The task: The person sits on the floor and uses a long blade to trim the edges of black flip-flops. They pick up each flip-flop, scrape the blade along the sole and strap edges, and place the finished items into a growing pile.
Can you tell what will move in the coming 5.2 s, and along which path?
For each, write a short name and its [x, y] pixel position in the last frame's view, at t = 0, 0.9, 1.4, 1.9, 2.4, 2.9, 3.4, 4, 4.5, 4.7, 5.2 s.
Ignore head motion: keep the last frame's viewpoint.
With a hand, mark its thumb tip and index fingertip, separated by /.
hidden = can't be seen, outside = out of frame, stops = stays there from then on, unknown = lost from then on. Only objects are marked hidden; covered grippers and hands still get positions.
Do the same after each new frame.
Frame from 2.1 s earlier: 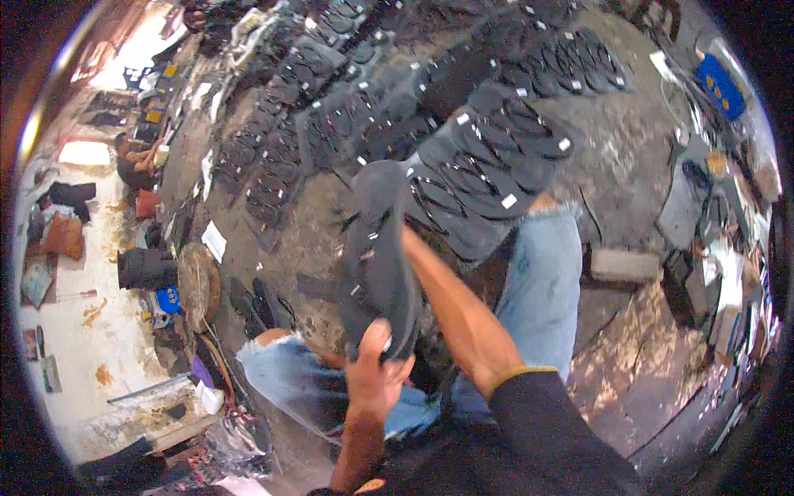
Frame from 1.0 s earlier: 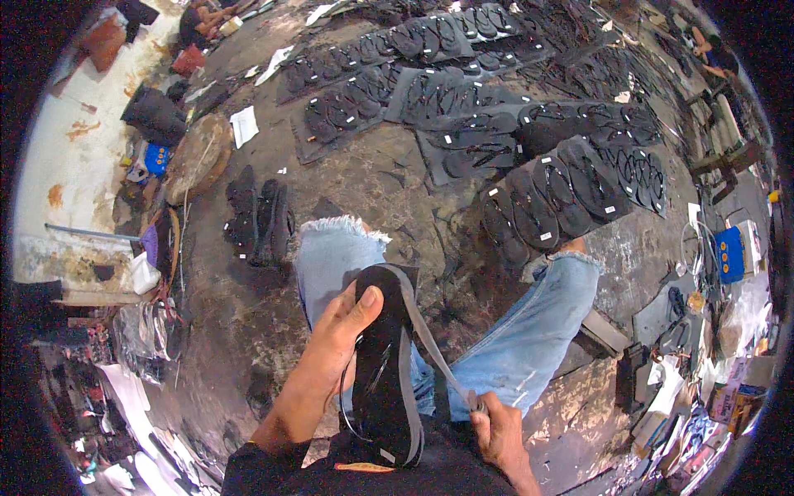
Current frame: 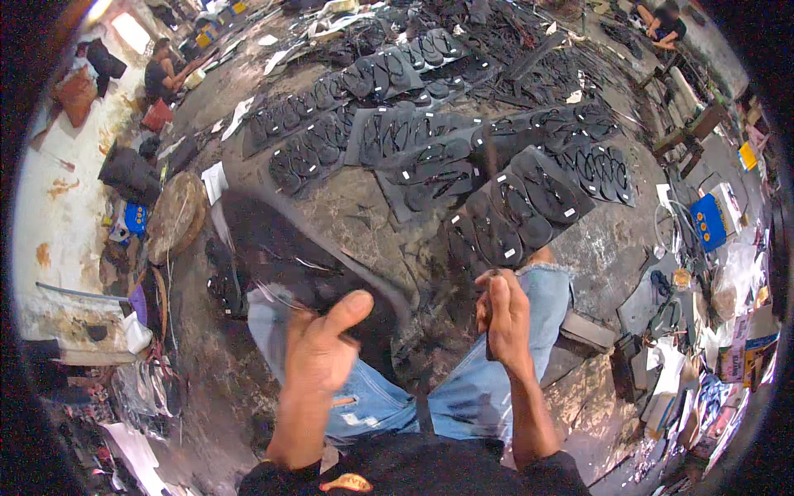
long knife with wooden handle: [493, 211] [443, 331] [384, 320] [365, 296] [386, 209] [456, 346] [397, 368] [390, 221] [443, 359] [424, 333] [498, 263]
black flip-flop: [310, 273] [346, 274] [353, 317] [349, 323] [363, 345] [364, 384] [373, 405] [293, 270] [343, 304] [350, 318] [363, 309]
left hand: [314, 287]/[302, 277] [375, 285]/[382, 270] [406, 356]/[394, 324] [365, 354]/[373, 333] [385, 387]/[370, 361] [326, 326]/[336, 320] [361, 351]/[364, 347] [291, 306]/[287, 292] [366, 331]/[366, 313] [393, 358]/[377, 327] [374, 350]/[363, 323]
right hand: [493, 273]/[473, 286] [473, 389]/[484, 383] [450, 366]/[459, 356] [407, 341]/[415, 341] [407, 250]/[389, 278] [443, 376]/[444, 350] [451, 407]/[461, 397] [417, 266]/[413, 293] [480, 415]/[484, 401] [473, 389]/[484, 378] [502, 291]/[480, 305]

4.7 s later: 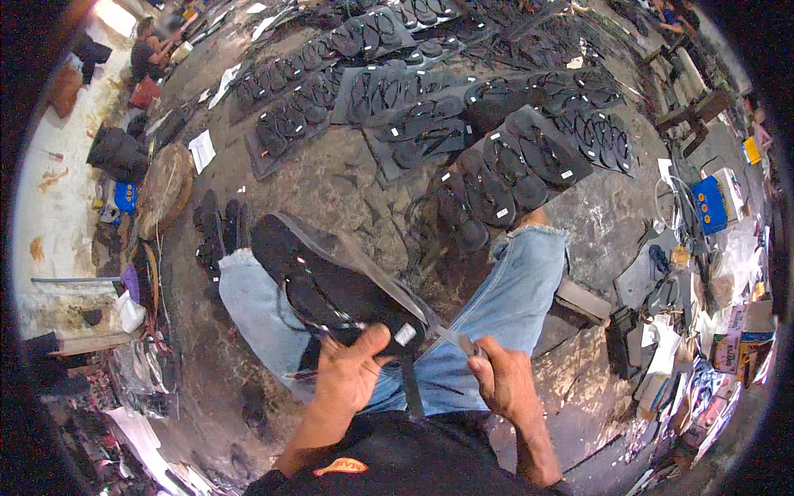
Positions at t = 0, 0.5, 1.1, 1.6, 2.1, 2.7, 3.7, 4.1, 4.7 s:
long knife with wooden handle: [409, 301] [489, 227] [605, 249] [396, 221] [381, 232] [372, 215] [402, 158] [410, 364] [324, 285]
black flip-flop: [337, 285] [350, 276] [219, 209] stops
black flip-flop: [459, 213] [459, 213] [439, 181] [346, 224] [340, 219] [337, 218] [316, 335] [314, 375] [327, 336]
black flip-flop: [488, 188] [488, 188] [480, 181] [376, 204] [385, 204] [402, 219] stops
rubber sheet with black flip-flops: [533, 159] [533, 159] [526, 164] [413, 161] [412, 162] [423, 177] stops
left hand: [374, 328]/[357, 295] [354, 320]/[344, 291] [460, 208]/[437, 212] [348, 220]/[355, 240] [356, 220]/[365, 239] [352, 224]/[363, 238] [305, 279]/[300, 258] [316, 315]/[325, 304] [350, 321]/[352, 306]
right hand: [461, 363]/[473, 351] [492, 258]/[469, 273] [592, 279]/[566, 284] [413, 267]/[423, 267] [400, 261]/[418, 273] [401, 249]/[401, 238] [353, 271]/[363, 243] [456, 416]/[457, 403] [389, 299]/[392, 280]

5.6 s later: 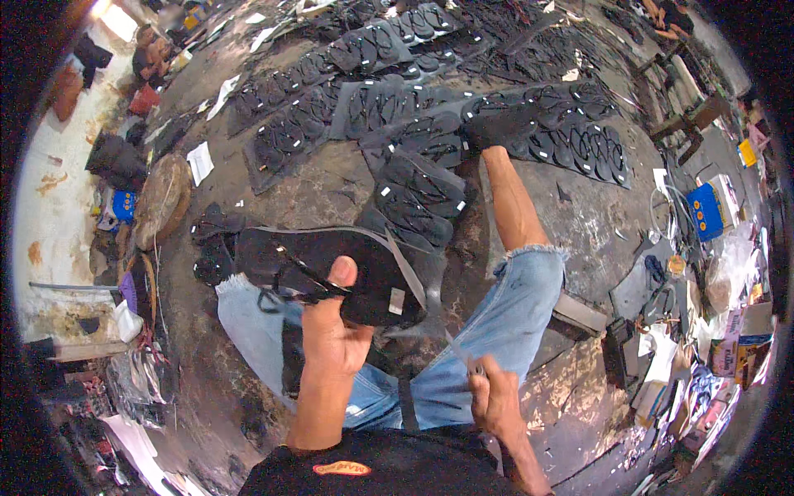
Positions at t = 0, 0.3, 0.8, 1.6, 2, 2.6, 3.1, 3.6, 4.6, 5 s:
long knife with wooden handle: [428, 310] [379, 278] [416, 320] [288, 293] [361, 200] [402, 379] [340, 309] [358, 294] [530, 175] [425, 350]
black flip-flop: [335, 275] [344, 299] [323, 317] [310, 317] [329, 306] [346, 392] [351, 373] [334, 373] [250, 173] [309, 290]
left hand: [347, 269]/[345, 255] [370, 314]/[355, 285] [338, 338]/[338, 318] [334, 353]/[332, 316] [362, 338]/[350, 318] [313, 322]/[332, 315] [343, 329]/[342, 312] [311, 315]/[332, 315] [312, 266]/[306, 251] [335, 296]/[340, 274]
right hand: [470, 376]/[472, 374] [445, 348]/[454, 338] [424, 354]/[435, 345] [352, 313]/[367, 307] [355, 300]/[356, 278] [444, 424]/[454, 414] [415, 347]/[436, 340] [416, 339]/[416, 335] [514, 235]/[491, 246] [456, 400]/[452, 390]

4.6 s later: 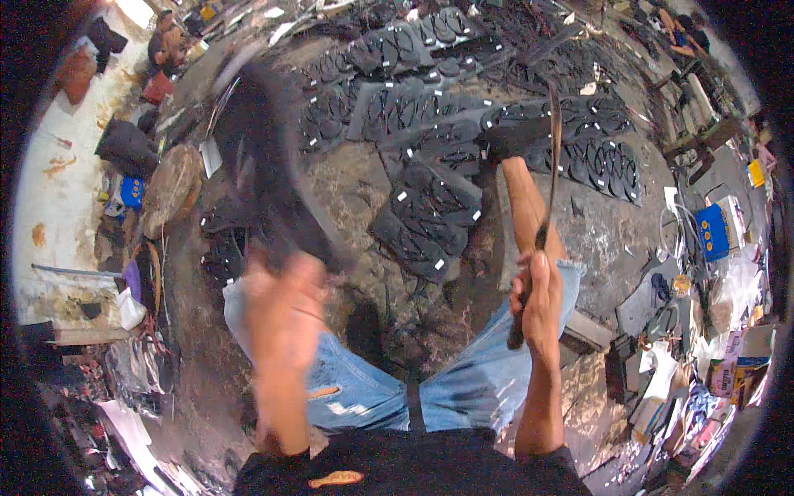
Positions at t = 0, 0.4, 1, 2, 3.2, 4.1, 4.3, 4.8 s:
long knife with wooden handle: [552, 192] [438, 358] [375, 323] [553, 221] [523, 206] [520, 216] [558, 212] [546, 222]
black flip-flop: [275, 174] [334, 292] [346, 317] [424, 244] [245, 252] [228, 260] stops
dark rectangular slab: [306, 244] [306, 244] [306, 244] [306, 244] [306, 244] [306, 244] [313, 252] [328, 265]
left hand: [334, 272]/[328, 256] [359, 305]/[364, 282] [395, 367]/[381, 326] [443, 332]/[424, 310] [266, 239]/[250, 235] [254, 238]/[242, 257] [351, 251]/[326, 239] [440, 252]/[403, 262]
right hand: [534, 251]/[509, 260] [466, 410]/[462, 399] [452, 378]/[462, 368] [476, 316]/[484, 312] [478, 280]/[490, 278] [474, 284]/[481, 282] [499, 281]/[505, 284] [503, 290]/[499, 297]

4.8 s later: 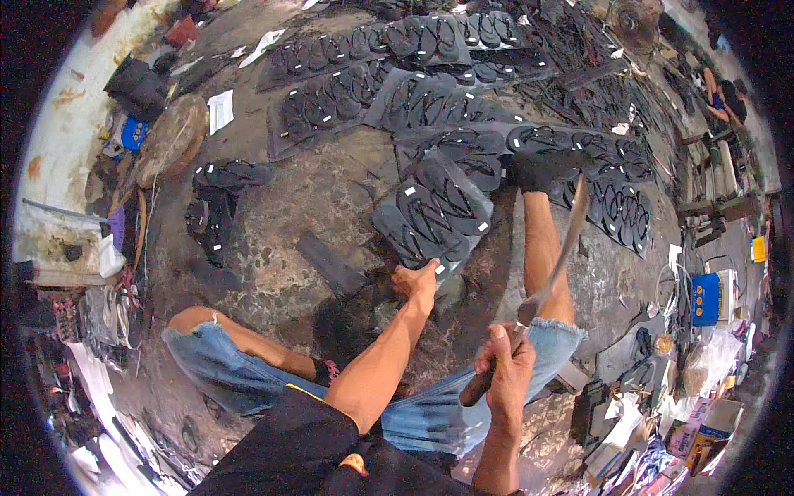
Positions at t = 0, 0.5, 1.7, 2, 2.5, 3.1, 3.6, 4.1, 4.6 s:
long knife with wooden handle: [558, 267] [417, 258] [390, 243] [396, 236] [424, 206] [381, 363] [295, 320] [430, 273] [405, 360]
black flip-flop: [409, 239] [353, 241] [346, 242] [343, 273] [325, 403] [306, 430] [307, 407] [302, 310] [308, 304]
rubber sheet with black flip-flops: [447, 208] [407, 212] [442, 263] stops
left hand: [436, 261]/[395, 263] [362, 244]/[355, 256] [361, 252]/[365, 266] [340, 297]/[338, 294] [323, 336]/[323, 304] [325, 362]/[336, 340] [339, 376]/[344, 344] [293, 339]/[263, 265] [313, 289]/[331, 275]
right hand: [498, 326]/[492, 331] [422, 318]/[428, 310] [401, 274]/[402, 257] [363, 244]/[372, 248] [359, 330]/[382, 291] [416, 423]/[432, 412] [374, 351]/[363, 327] [449, 297]/[424, 318] [429, 428]/[429, 418]

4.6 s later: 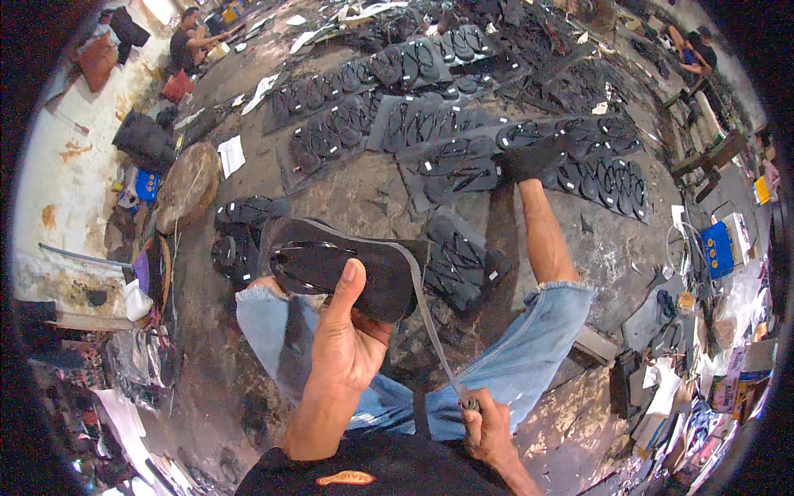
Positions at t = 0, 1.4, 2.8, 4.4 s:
long knife with wooden handle: [434, 341] [406, 196] [431, 201] [649, 292]
black flip-flop: [345, 269] [376, 337] [340, 330] hidden
left hand: [346, 269]/[359, 260] [396, 384]/[377, 343] [369, 318]/[368, 291] [444, 285]/[439, 296]
right hand: [466, 401]/[466, 396] [404, 269]/[402, 273] [449, 274]/[436, 297] [633, 323]/[604, 326]

